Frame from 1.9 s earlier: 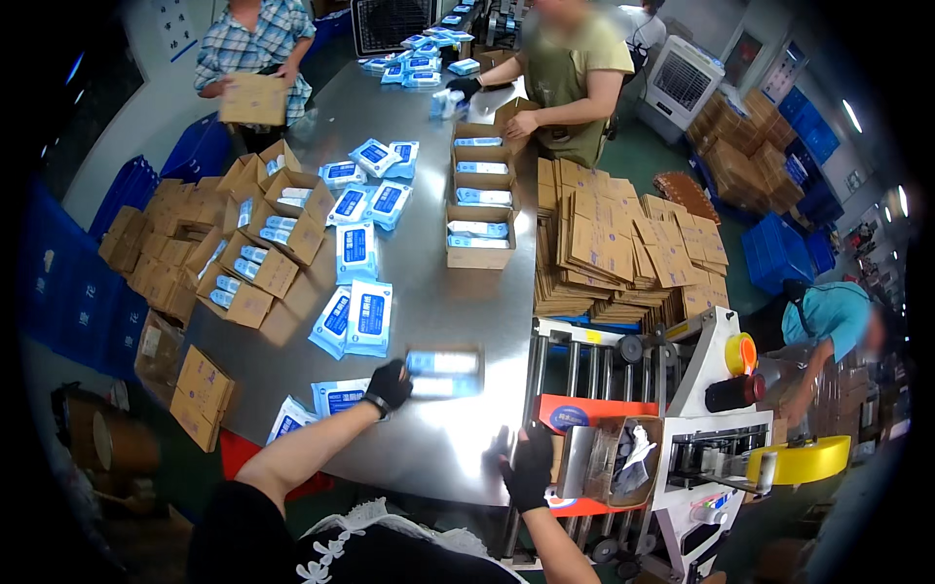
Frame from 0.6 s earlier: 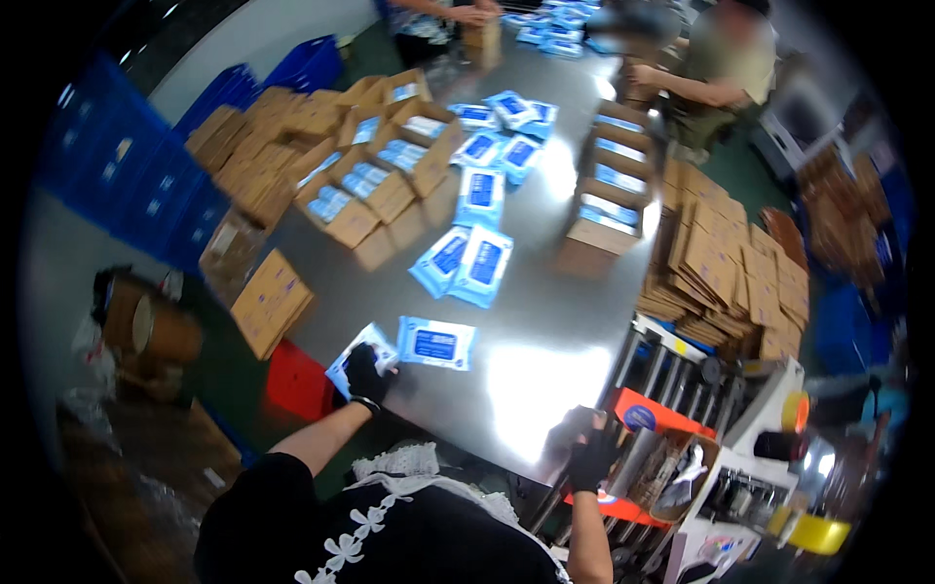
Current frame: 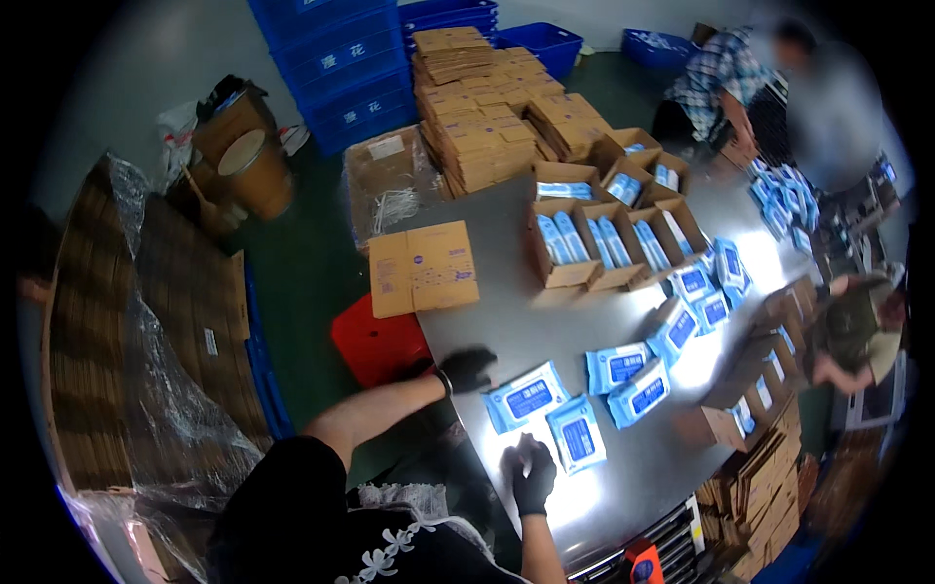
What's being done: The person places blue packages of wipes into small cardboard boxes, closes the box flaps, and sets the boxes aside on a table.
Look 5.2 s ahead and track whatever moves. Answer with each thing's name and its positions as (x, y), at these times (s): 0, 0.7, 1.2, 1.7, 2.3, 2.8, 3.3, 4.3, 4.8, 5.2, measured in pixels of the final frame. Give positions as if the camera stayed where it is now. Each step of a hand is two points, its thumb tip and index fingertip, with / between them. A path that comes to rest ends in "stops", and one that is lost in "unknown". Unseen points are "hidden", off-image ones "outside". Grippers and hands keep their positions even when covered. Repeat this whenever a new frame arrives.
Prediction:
blue pack of wipes: (526, 397) (526, 397) (526, 397) (526, 397) (526, 397) (526, 397) (501, 389) (538, 409) hidden hidden
blue pack of wipes: (577, 435) (577, 435) (577, 435) (577, 435) (577, 435) (580, 436) (540, 376) (546, 411) hidden hidden
small folding cardboard box: (422, 269) (464, 304) (480, 361) (502, 349) (471, 329) (474, 357) (463, 351) (540, 421) (551, 434) (606, 567)
left hand: (489, 382)/(489, 357) (431, 314)/(420, 294) (478, 358)/(488, 334) (515, 338)/(514, 318) (433, 357)/(442, 332) (443, 338)/(441, 326) (433, 338)/(429, 325) (532, 414)/(532, 405) (533, 419)/(538, 392) (581, 546)/(588, 538)
right hand: (518, 457)/(527, 445) (457, 350)/(474, 341) (474, 378)/(499, 352) (521, 335)/(535, 331) (470, 372)/(490, 364) (572, 446)/(610, 425) (531, 381)/(541, 385) (499, 461)/(524, 449) (547, 397)/(570, 388) (580, 545)/(603, 535)

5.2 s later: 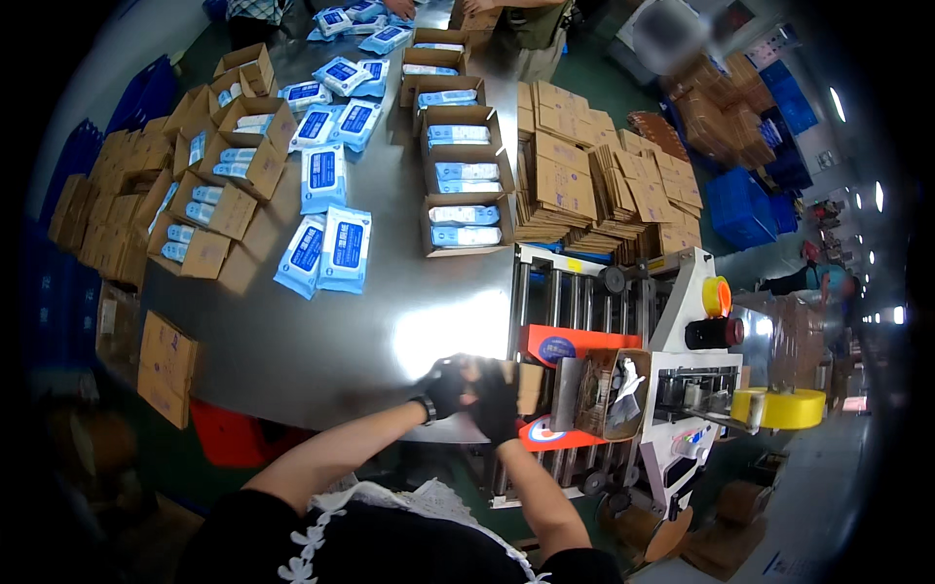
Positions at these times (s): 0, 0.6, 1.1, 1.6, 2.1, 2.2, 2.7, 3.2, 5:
small cardboard box of wipes: (186, 245) (186, 245) (186, 245) (229, 304) (334, 377) (334, 377) (418, 396) (424, 383) hidden
small cardboard box of wipes: (210, 204) (210, 204) (210, 204) (258, 227) (337, 271) (303, 290) (301, 280) stops
small cardboard box of wipes: (241, 164) (241, 164) (249, 159) (252, 185) (271, 232) (265, 248) stops
small cardboard box of wipes: (259, 126) (259, 126) (251, 118) (215, 153) (223, 237) stops
small cardboard box of wipes: (159, 207) (159, 207) (159, 207) (180, 290) (275, 386) stops
small cardboard box of wipes: (196, 147) (196, 147) (209, 151) (196, 227) (245, 322) (236, 327) stops
small cardboard box of wipes: (466, 226) (466, 226) (466, 226) (466, 226) (466, 226) (466, 226) (466, 226) (466, 226) (496, 398)
left hand: (471, 395)/(469, 382) (184, 270)/(173, 258) (199, 179)/(200, 176) (223, 250)/(220, 248) (291, 350)/(283, 336) (283, 351)/(275, 338) (383, 396)/(380, 383) (407, 390)/(380, 366) (439, 332)/(431, 319)
right hand: (462, 398)/(464, 373) (303, 353)/(297, 320) (231, 175)/(229, 133) (243, 211)/(223, 195) (268, 288)/(247, 274) (294, 303)/(288, 266) (450, 399)/(455, 399) (430, 396)/(429, 383) (451, 397)/(462, 374)

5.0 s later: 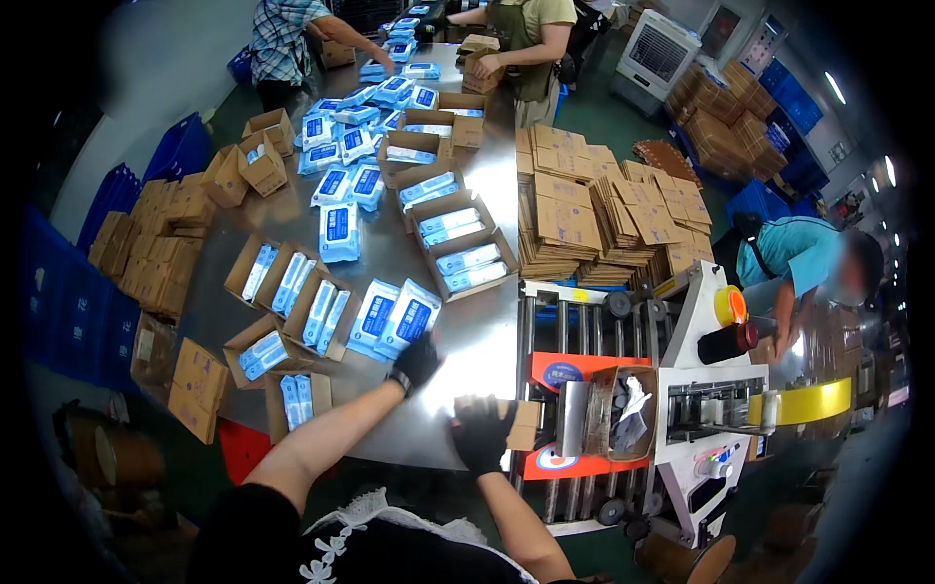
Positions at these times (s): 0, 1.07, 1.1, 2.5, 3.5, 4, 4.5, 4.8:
small cardboard box of wipes: (323, 315) (323, 315) (323, 315) (329, 314) (379, 363) (421, 418) (437, 412) (470, 413)
small cardboard box of wipes: (472, 269) (417, 421) (420, 424) (449, 421) hidden hidden hidden hidden
left hand: (449, 363)/(441, 352) (411, 439)/(413, 409) (411, 436)/(410, 406) (354, 331)/(348, 330) (285, 410)/(264, 411) (425, 424)/(417, 408) (401, 410)/(386, 388) (392, 413)/(385, 389)
right hand: (460, 423)/(469, 401) (424, 449)/(424, 431) (425, 447)/(425, 431) (407, 432)/(420, 394) (408, 383)/(426, 385) (423, 441)/(428, 428) (397, 405)/(406, 379) (431, 438)/(444, 400)

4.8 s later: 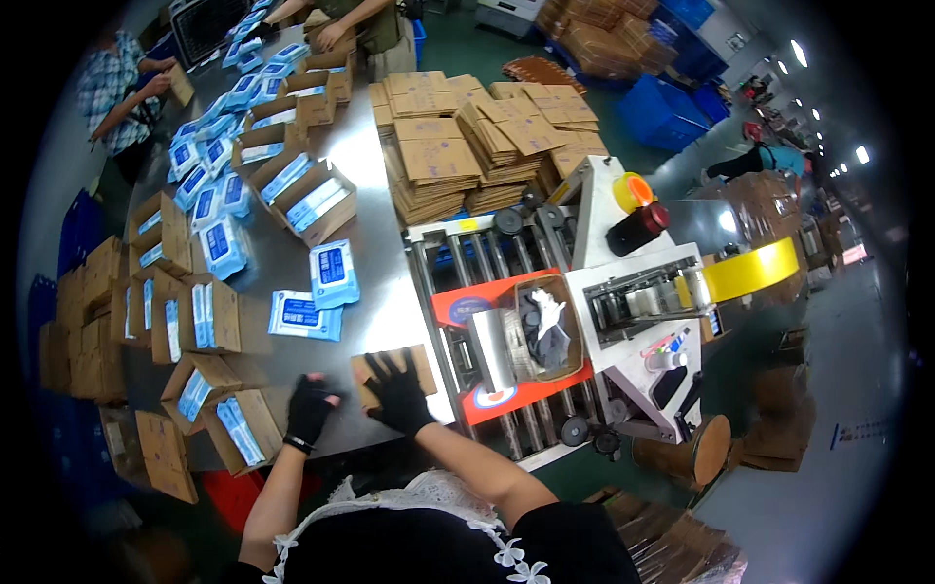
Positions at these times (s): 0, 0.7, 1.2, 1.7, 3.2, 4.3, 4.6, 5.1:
small cardboard box of wipes: (392, 377) (425, 368) hidden hidden hidden hidden hidden hidden
small cardboard box of wipes: (241, 431) (258, 420) (271, 406) (262, 394) (391, 364) (453, 361) hidden hidden
small cardboard box of wipes: (194, 394) (194, 394) (194, 394) (194, 394) (273, 389) (300, 393) (306, 393) (320, 388)
left hand: (324, 402)/(309, 382) (296, 441)/(294, 435) (289, 439)/(281, 421) (265, 415)/(267, 397) (300, 430)/(280, 412) (308, 426)/(281, 419) (326, 429)/(305, 411) (320, 392)/(313, 382)
right hand: (366, 414)/(362, 373) (413, 383)/(418, 352) (293, 436)/(294, 415) (245, 409)/(247, 375) (340, 399)/(350, 394) (431, 344)/(434, 337) (327, 424)/(331, 400) (288, 384)/(293, 359)

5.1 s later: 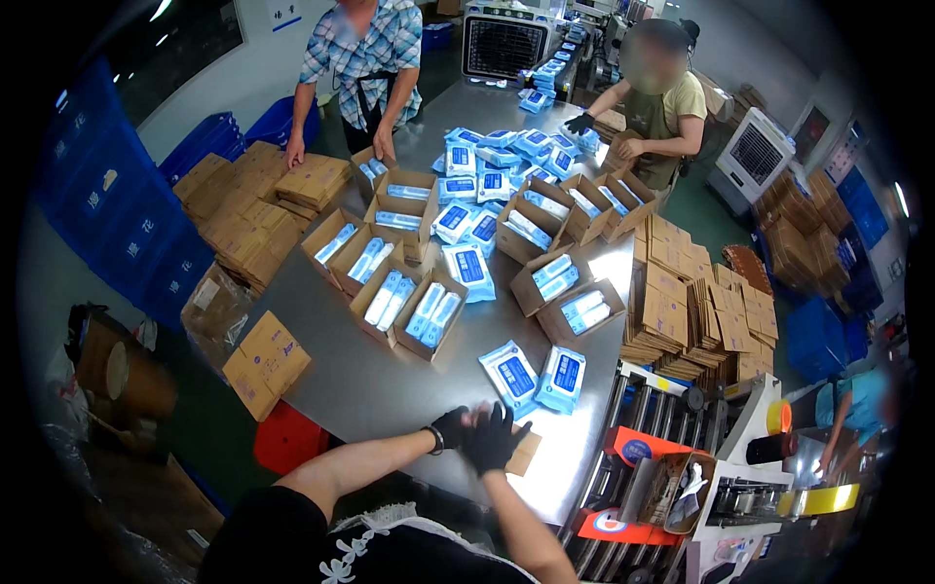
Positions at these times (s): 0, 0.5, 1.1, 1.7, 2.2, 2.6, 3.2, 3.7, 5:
small cardboard box of wipes: (431, 315) (445, 361) (458, 438) (459, 433) (504, 453) (590, 474) hidden hidden hidden
small cardboard box of wipes: (387, 299) (387, 299) (387, 299) (387, 299) (394, 310) (470, 434) (511, 450) (523, 450) hidden
small cardboard box of wipes: (504, 442) (610, 479) (616, 482) hidden hidden hidden hidden hidden hidden
left hand: (476, 439)/(472, 426) (432, 394)/(427, 392) (441, 468)/(446, 447) (432, 424)/(429, 415) (390, 342)/(385, 341) (446, 467)/(440, 461) (483, 475)/(486, 445) (498, 453)/(491, 441) (306, 380)/(288, 359)
right hand: (472, 420)/(492, 405) (568, 468)/(587, 451) (451, 473)/(467, 445) (422, 415)/(433, 394) (453, 457)/(466, 424) (535, 476)/(552, 447) (498, 485)/(520, 463) (500, 429)/(519, 422) (598, 467)/(621, 451)

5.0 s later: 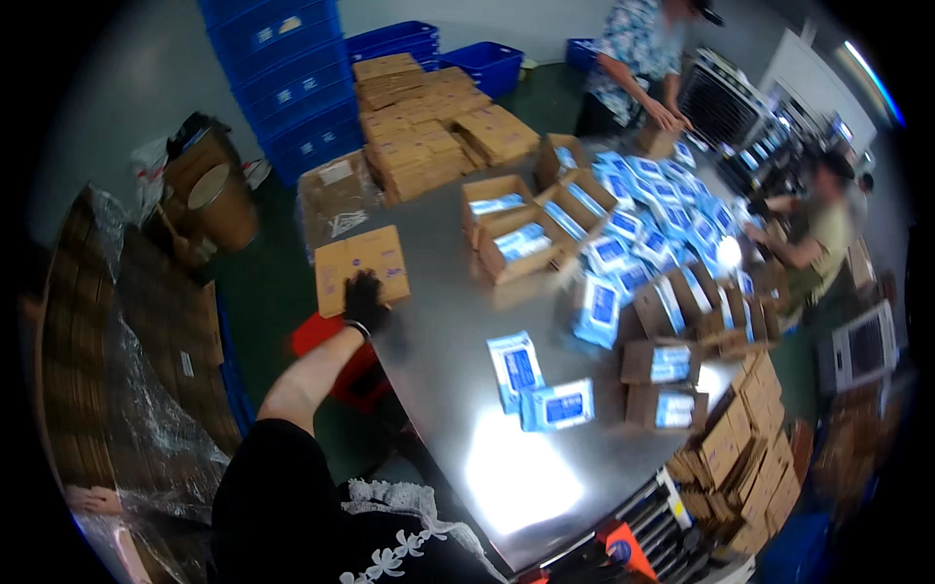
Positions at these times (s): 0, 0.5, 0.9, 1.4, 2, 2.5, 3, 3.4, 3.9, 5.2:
small folding cardboard box: (361, 270) (369, 288) (429, 354) (440, 356) (448, 357) (424, 366) (412, 374) (429, 373) (469, 398) (474, 417)
blue pack of wipes: (516, 369) (516, 369) (516, 369) (516, 369) (516, 369) (516, 369) (516, 369) (492, 401) (536, 375) (456, 422)
blue pack of wipes: (558, 406) (558, 406) (558, 406) (558, 406) (558, 406) (558, 406) (529, 366) (503, 389) (523, 394) (476, 417)
left hand: (389, 311)/(385, 283) (360, 267)/(351, 250) (436, 347)/(433, 341) (419, 336)/(426, 331) (410, 373)/(434, 323) (411, 346)/(414, 337) (405, 346)/(407, 335) (414, 344)/(419, 335) (467, 366)/(468, 365) (460, 422)/(474, 409)
right hand: (583, 546)/(611, 545) (366, 331)/(365, 331) (422, 355)/(428, 350) (464, 369)/(483, 360) (481, 385)/(474, 381) (461, 384)/(468, 379) (538, 379)/(541, 371) (497, 390)/(516, 390) (511, 399)/(552, 390) (457, 433)/(472, 423)

